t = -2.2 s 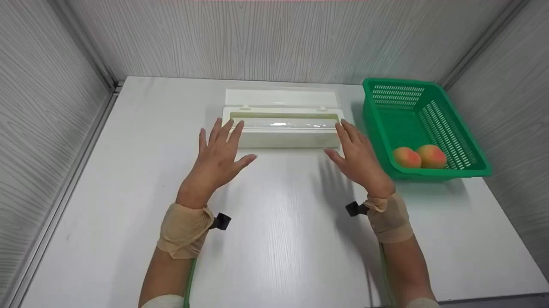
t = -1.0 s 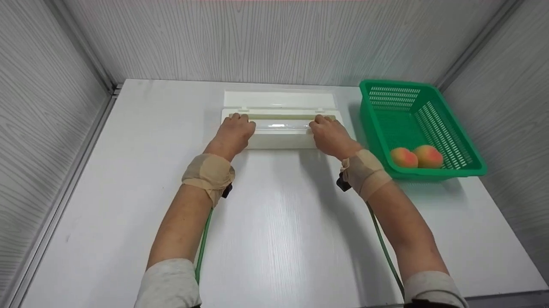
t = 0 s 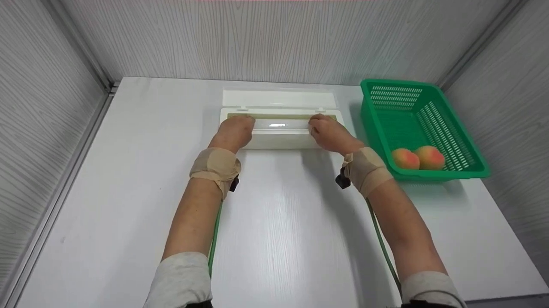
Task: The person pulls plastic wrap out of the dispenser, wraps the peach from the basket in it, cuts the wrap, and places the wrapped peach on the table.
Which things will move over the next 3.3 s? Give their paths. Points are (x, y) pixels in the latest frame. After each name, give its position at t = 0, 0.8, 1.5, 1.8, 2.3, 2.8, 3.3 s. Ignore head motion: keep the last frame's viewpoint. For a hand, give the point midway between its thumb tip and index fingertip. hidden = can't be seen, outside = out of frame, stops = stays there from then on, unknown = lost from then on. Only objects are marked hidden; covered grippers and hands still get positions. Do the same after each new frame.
clear plastic wrap: (281, 125) (284, 123) (283, 121) (284, 120) (284, 116) (286, 109) (287, 105)
left hand: (245, 125) (246, 114) (236, 110) (236, 109) (233, 104) (228, 95) (225, 84)
right hand: (307, 124) (311, 116) (318, 115) (320, 113) (324, 108) (329, 100) (334, 90)

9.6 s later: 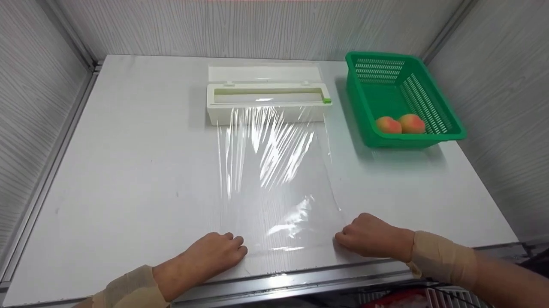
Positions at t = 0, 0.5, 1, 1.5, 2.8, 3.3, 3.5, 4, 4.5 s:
yellow-pink peach: (389, 127) (389, 127) (389, 127) (389, 127) (385, 125) (385, 124) (385, 123) (387, 120) (393, 110)
left hand: (226, 247) (227, 247) (229, 268) stops
right hand: (345, 236) (346, 244) (349, 246) (356, 221) (381, 113) (378, 118) (378, 119) (380, 113) (392, 98)

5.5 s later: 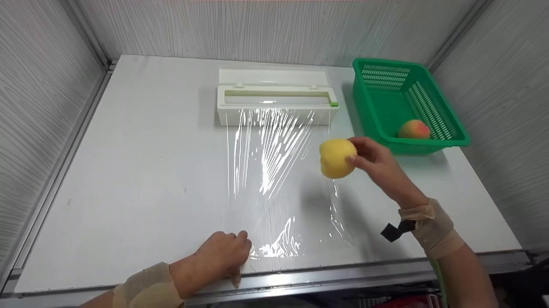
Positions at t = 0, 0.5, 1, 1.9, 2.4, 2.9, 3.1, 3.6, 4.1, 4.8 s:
yellow-pink peach: (338, 158) (290, 220) (297, 230) (292, 234) (292, 229) (297, 226) (297, 227) (296, 225) (297, 224) (297, 220)
left hand: (234, 265) (232, 265) (231, 265) (232, 265) (259, 254) (286, 252) (285, 246) (286, 248) (289, 250) (293, 245)
right hand: (341, 145) (295, 204) (299, 216) (297, 219) (295, 214) (300, 209) (311, 230) (309, 259) (301, 252) (305, 236)

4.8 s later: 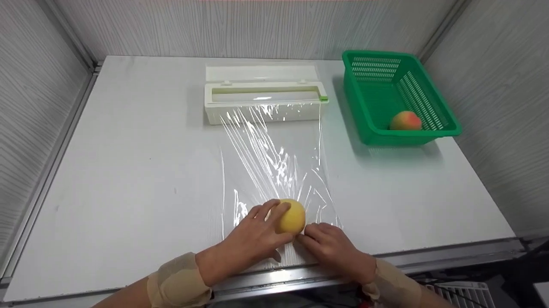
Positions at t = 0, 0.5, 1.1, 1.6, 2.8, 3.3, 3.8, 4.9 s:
clear plastic wrap: (274, 173) (274, 169) (274, 165) (276, 162) (273, 154) (274, 153) (272, 147) (269, 142)
yellow-pink peach: (288, 217) (287, 211) (287, 208) (286, 208) (282, 198) (282, 193) (276, 187) (275, 177)
left hand: (284, 243) (283, 216) (288, 208) (285, 207) (281, 192) (279, 182) (274, 173) (265, 154)
right hand: (297, 232) (293, 225) (298, 220) (310, 211) (315, 188) (302, 200) (283, 191) (271, 174)

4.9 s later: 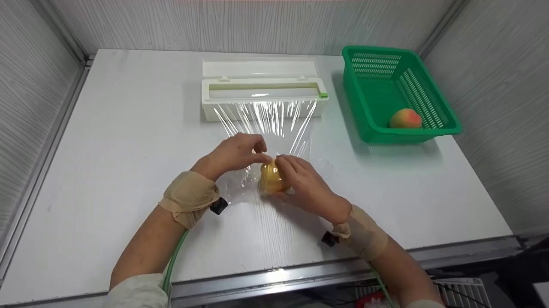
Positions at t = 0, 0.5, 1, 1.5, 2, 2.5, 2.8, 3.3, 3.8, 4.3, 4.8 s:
clear plastic wrap: (269, 140) (268, 135) (268, 135) (268, 133) (267, 130) stops
yellow-pink peach: (274, 176) (276, 174) (275, 169) (276, 162) (274, 158) (272, 156) (271, 153) (272, 153) (274, 150) (274, 148) (275, 145)
left hand: (264, 152) (275, 165) (272, 166) (271, 160) (271, 156) (268, 150) (270, 149) (271, 146) (275, 139) stops
right hand: (270, 173) (269, 170) (271, 163) (274, 152) (274, 156) (273, 158) (272, 155) (268, 149) (269, 142) (301, 129) (299, 155)

